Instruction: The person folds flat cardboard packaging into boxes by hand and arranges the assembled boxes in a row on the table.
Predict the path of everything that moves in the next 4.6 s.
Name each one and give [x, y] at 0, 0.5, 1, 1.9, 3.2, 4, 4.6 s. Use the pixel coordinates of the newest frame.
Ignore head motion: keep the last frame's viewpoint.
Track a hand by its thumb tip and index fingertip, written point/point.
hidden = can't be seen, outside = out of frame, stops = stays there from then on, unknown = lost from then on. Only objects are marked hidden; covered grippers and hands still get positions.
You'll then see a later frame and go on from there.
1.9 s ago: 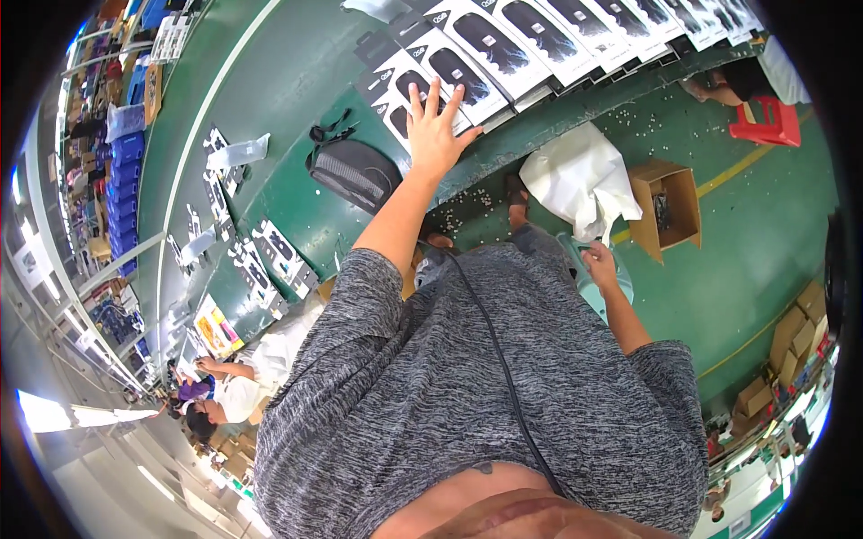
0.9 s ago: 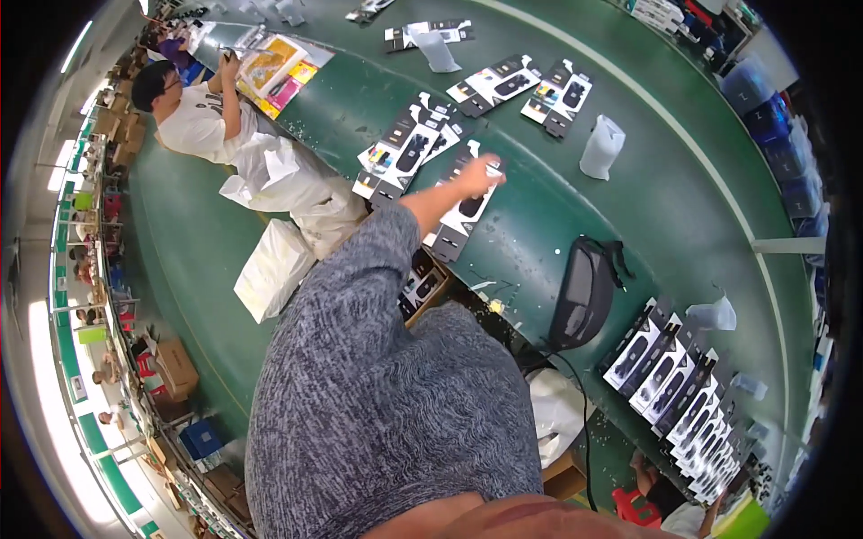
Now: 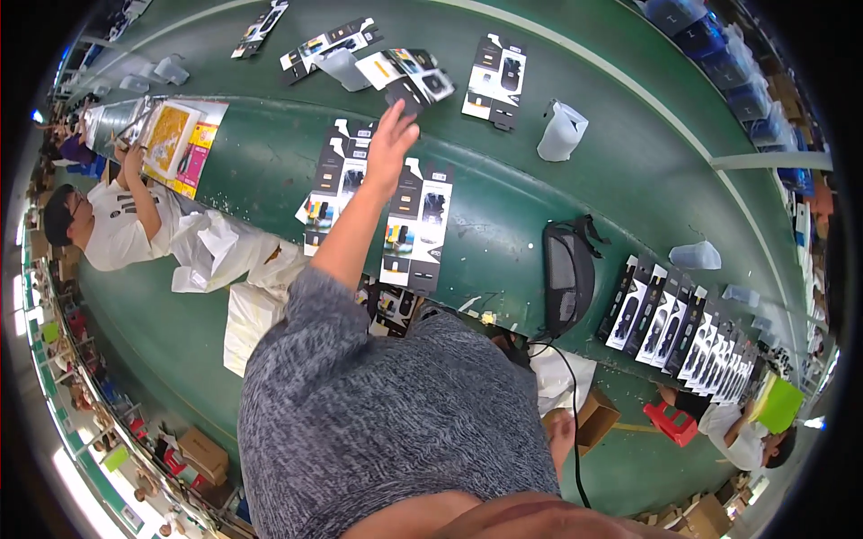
black and white cardboard product box: [406, 77] [569, 321] [677, 354] [661, 403] [667, 447] [674, 451] [688, 468]
left hand: [418, 129]/[402, 104] [469, 448]/[515, 363] [572, 437]/[555, 329] [601, 419]/[645, 324] [660, 457]/[707, 395] [707, 460]/[740, 425] [697, 493]/[715, 467]
right hand: [557, 418]/[560, 414] [569, 343]/[555, 329] [639, 397]/[666, 378] [642, 457]/[684, 443] [656, 461]/[728, 411] [697, 481]/[715, 469] [685, 506]/[688, 497]

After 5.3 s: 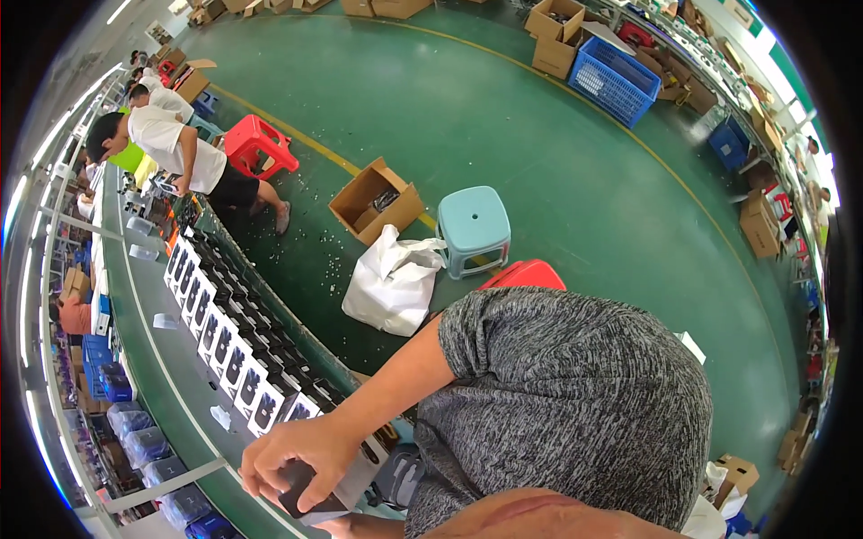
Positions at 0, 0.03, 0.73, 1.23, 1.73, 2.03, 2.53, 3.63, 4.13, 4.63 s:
black and white cardboard product box: [328, 482] [327, 483] [310, 481] [318, 464] [411, 519] [360, 494] [305, 434] [315, 438] stops
black and white cardboard product box: [358, 538] [358, 538] [358, 538] [358, 538] [358, 538] [358, 538] [358, 538] [358, 538] outside [436, 499]
left hand: [313, 482]/[258, 489] [313, 481]/[257, 489] [327, 478]/[257, 479] [340, 476]/[263, 485] [408, 505]/[354, 512] [363, 480]/[326, 467] [331, 408]/[291, 419] [371, 527]/[377, 525] outside/[389, 530] [491, 502]/[484, 495]
right hand: [301, 511]/[293, 480] [304, 513]/[291, 485] [308, 493]/[279, 474] [335, 497]/[275, 470] [405, 488]/[366, 500] [383, 445]/[343, 443] [363, 357]/[344, 354] [479, 275]/[473, 269] [409, 392]/[405, 386] [428, 478]/[404, 470]

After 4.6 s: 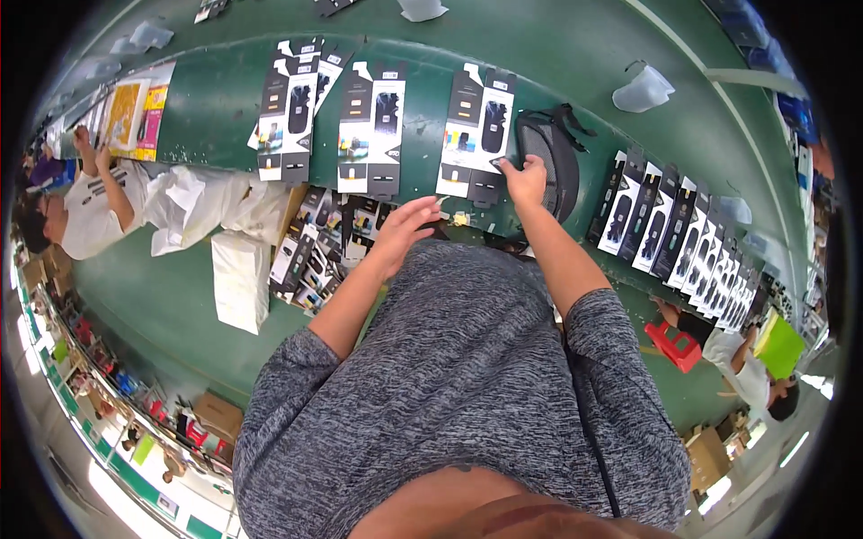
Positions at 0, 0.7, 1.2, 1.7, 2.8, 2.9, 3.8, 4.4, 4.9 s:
black and white cardboard product box: [477, 132] [432, 174] [523, 211] [651, 280] [685, 486] [683, 482] [666, 383] [649, 362] [646, 257]
left hand: [427, 212]/[434, 200] [380, 188]/[420, 145] [498, 283]/[529, 156] [618, 285]/[620, 263] [613, 494]/[656, 494] [611, 493]/[663, 482] [624, 399]/[716, 367] [610, 386]/[713, 344] [667, 440]/[729, 234]
right hand: [501, 163]/[531, 158] [494, 199]/[485, 194] [518, 228]/[549, 155] [623, 322]/[687, 235] [635, 479]/[655, 460] [634, 482]/[651, 462] [676, 380]/[691, 325] [666, 360]/[677, 298] [630, 271]/[618, 242]

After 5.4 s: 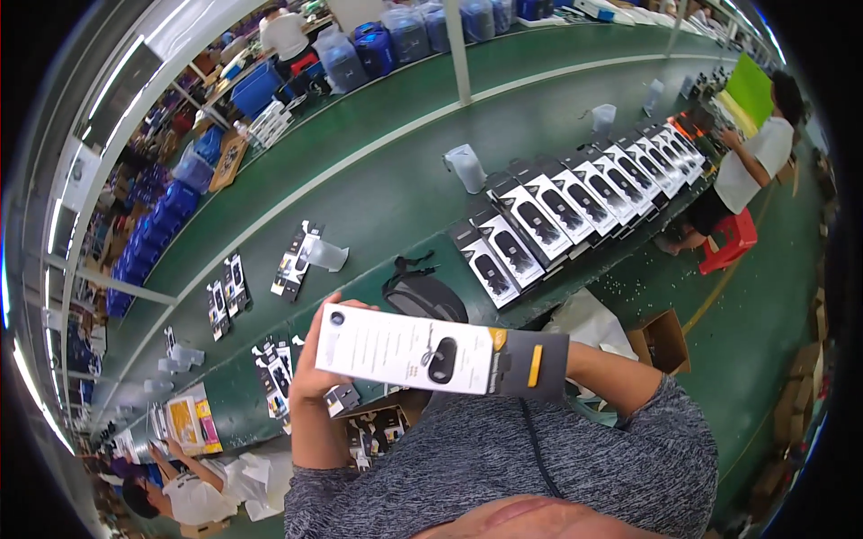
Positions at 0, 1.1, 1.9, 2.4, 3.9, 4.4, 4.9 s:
black and white cardboard product box: [438, 354] [418, 317] [513, 228] [503, 232] stops
black and white cardboard product box: [297, 260] [297, 260] [297, 260] [297, 260] [291, 362] [331, 407] [367, 362]
left hand: [355, 386]/[345, 293] [318, 319]/[326, 285] [524, 270]/[504, 273] [504, 291]/[496, 285] [287, 411]/[295, 380] [320, 442]/[325, 411] [418, 440]/[418, 407]
right hand: [492, 368]/[466, 344] [474, 368]/[448, 354] [603, 357]/[599, 347] [602, 360]/[597, 354] [330, 348]/[334, 355] [348, 370]/[377, 358] [398, 336]/[384, 331]

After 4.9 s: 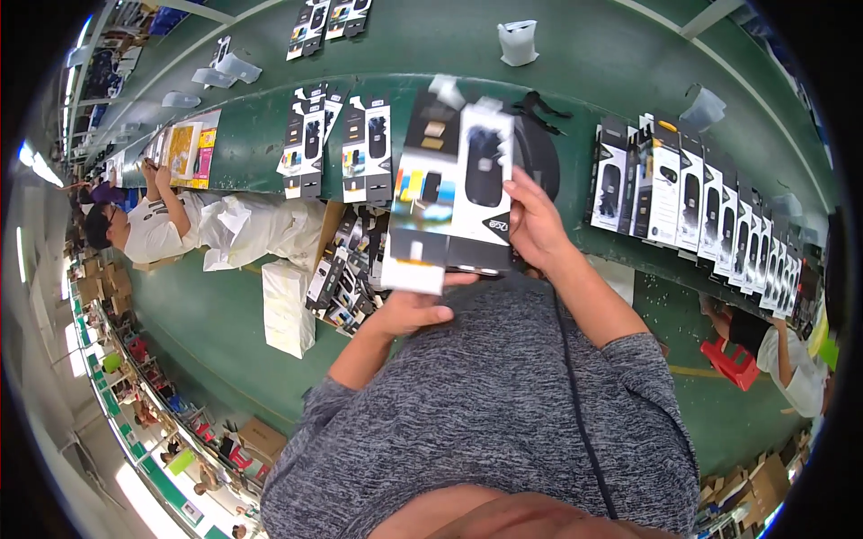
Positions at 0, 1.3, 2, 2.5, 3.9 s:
black and white cardboard product box: [452, 189] [449, 184] [505, 119] [536, 149] [479, 128]
left hand: [451, 318]/[472, 278] [437, 373]/[500, 183] [511, 216]/[439, 65] [555, 242]/[529, 83] [629, 341]/[668, 249]
right hand: [510, 186]/[494, 167] [506, 323]/[518, 228] [522, 288]/[546, 165] [578, 272]/[674, 123] [640, 338]/[667, 306]

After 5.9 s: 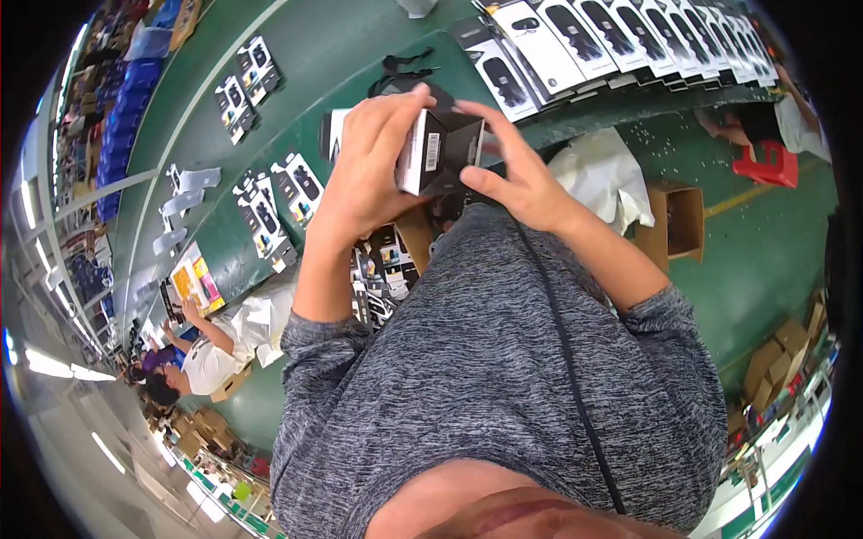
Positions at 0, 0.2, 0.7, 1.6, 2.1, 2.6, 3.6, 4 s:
black and white cardboard product box: [411, 146] [434, 96] [483, 74] stops
flat black and white cardboard box: [235, 109] [235, 109] [235, 109] [235, 109] [229, 91] [282, 51] [258, 183] [246, 217]
flat black and white cardboard box: [259, 70] [259, 70] [259, 70] [259, 70] [259, 70] [301, 57] [302, 183] [288, 203]
left hand: [436, 182]/[429, 93] [453, 127]/[496, 118] [489, 141]/[485, 103] [271, 127]/[268, 130] [246, 101]/[244, 95] [286, 73]/[289, 80] [273, 207]/[286, 204] [268, 242]/[272, 243]
right hand: [468, 176]/[465, 112] [564, 216]/[572, 185] [624, 277]/[625, 273] [587, 301]/[584, 296] [563, 345]/[561, 340] [602, 234]/[574, 254] [365, 193]/[352, 160] [465, 180]/[446, 130]

